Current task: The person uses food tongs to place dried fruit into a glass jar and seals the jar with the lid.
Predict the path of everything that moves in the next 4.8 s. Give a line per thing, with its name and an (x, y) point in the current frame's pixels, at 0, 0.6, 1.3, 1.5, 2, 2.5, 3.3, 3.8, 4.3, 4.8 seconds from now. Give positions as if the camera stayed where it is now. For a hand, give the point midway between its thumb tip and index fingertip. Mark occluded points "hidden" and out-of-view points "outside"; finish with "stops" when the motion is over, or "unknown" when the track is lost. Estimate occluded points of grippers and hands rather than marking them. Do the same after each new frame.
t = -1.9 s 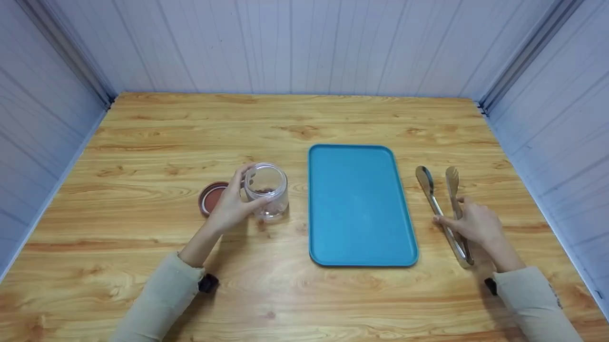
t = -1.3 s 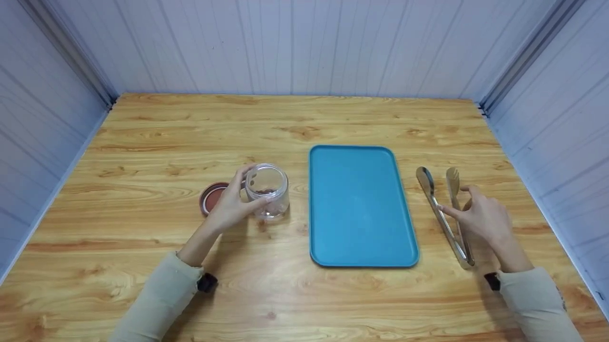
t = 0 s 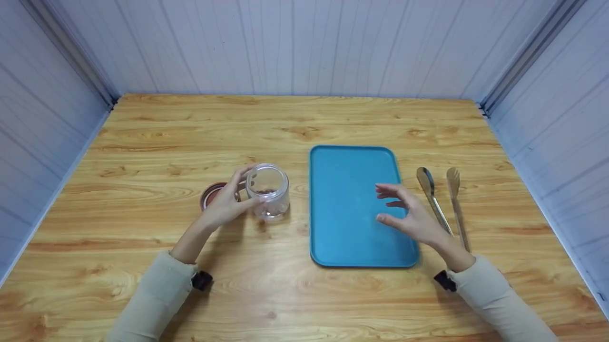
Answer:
left hand: (257, 180) (257, 180) (255, 180) (255, 180) (255, 180) (254, 180) (253, 181) (252, 181) (251, 181) (239, 182)
right hand: (375, 199) (341, 201) (330, 194) (322, 190) (306, 187) (298, 184) (286, 186) (281, 186) (276, 187) (276, 187)

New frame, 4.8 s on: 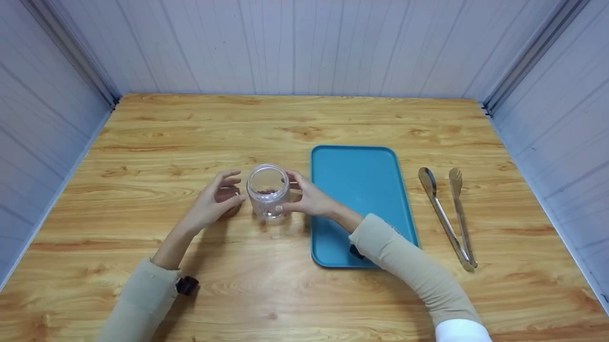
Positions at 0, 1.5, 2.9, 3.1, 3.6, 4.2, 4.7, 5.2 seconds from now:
clear glass jar: (269, 193) (269, 193) (269, 193) (270, 192) (275, 190) (292, 178) (300, 178) (306, 180)
reddish-brown jar lid: (225, 198) (225, 198) (222, 201) (222, 202) (223, 202) (227, 192) (234, 184) (234, 182)
left hand: (239, 182) (218, 196) (217, 199) (216, 201) (217, 201) (224, 190) (228, 182) (228, 180)
right hand: (277, 187) (274, 189) (270, 188) (270, 188) (275, 184) (292, 173) (300, 173) (306, 176)

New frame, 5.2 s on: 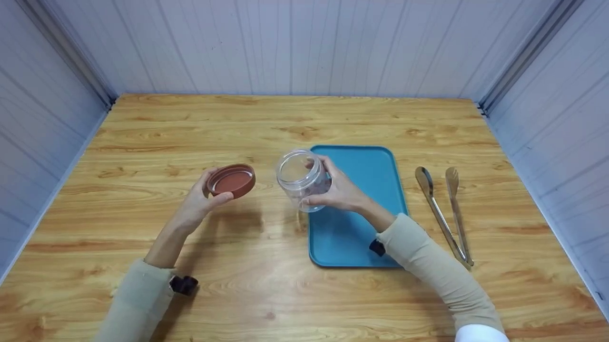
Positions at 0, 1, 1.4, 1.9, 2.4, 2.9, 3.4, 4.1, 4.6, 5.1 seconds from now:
clear glass jar: (304, 180) (310, 187) (311, 189) (308, 194) (305, 198) (304, 201) stops
reddish-brown jar lid: (232, 181) (233, 182) (244, 184) (259, 188) (268, 192) (275, 197) (278, 198) (281, 199) stops
left hand: (226, 180) (227, 175) (242, 178) (258, 185) (268, 189) (277, 193) (281, 195) stops
right hand: (303, 176) (309, 185) (310, 189) (305, 194) (302, 197) (300, 200) stops

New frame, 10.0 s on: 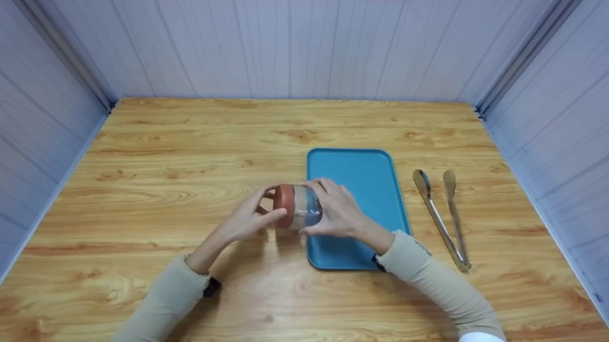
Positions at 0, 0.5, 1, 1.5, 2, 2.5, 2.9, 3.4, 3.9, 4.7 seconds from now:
clear glass jar: (304, 207) (305, 208) (305, 208) (305, 209) (305, 209) (313, 202) (313, 200) (309, 204) (305, 208) (287, 214)
reddish-brown jar lid: (284, 205) (284, 207) (284, 208) (285, 208) (285, 208) (289, 198) (291, 191) (291, 188) (292, 186) (285, 189)
left hand: (281, 196) (281, 199) (283, 203) (283, 205) (283, 204) (278, 196) (277, 197) (276, 193) (276, 191) (270, 191)
right hand: (298, 205) (298, 207) (298, 207) (298, 209) (298, 208) (301, 201) (302, 196) (300, 192) (301, 182) (295, 189)

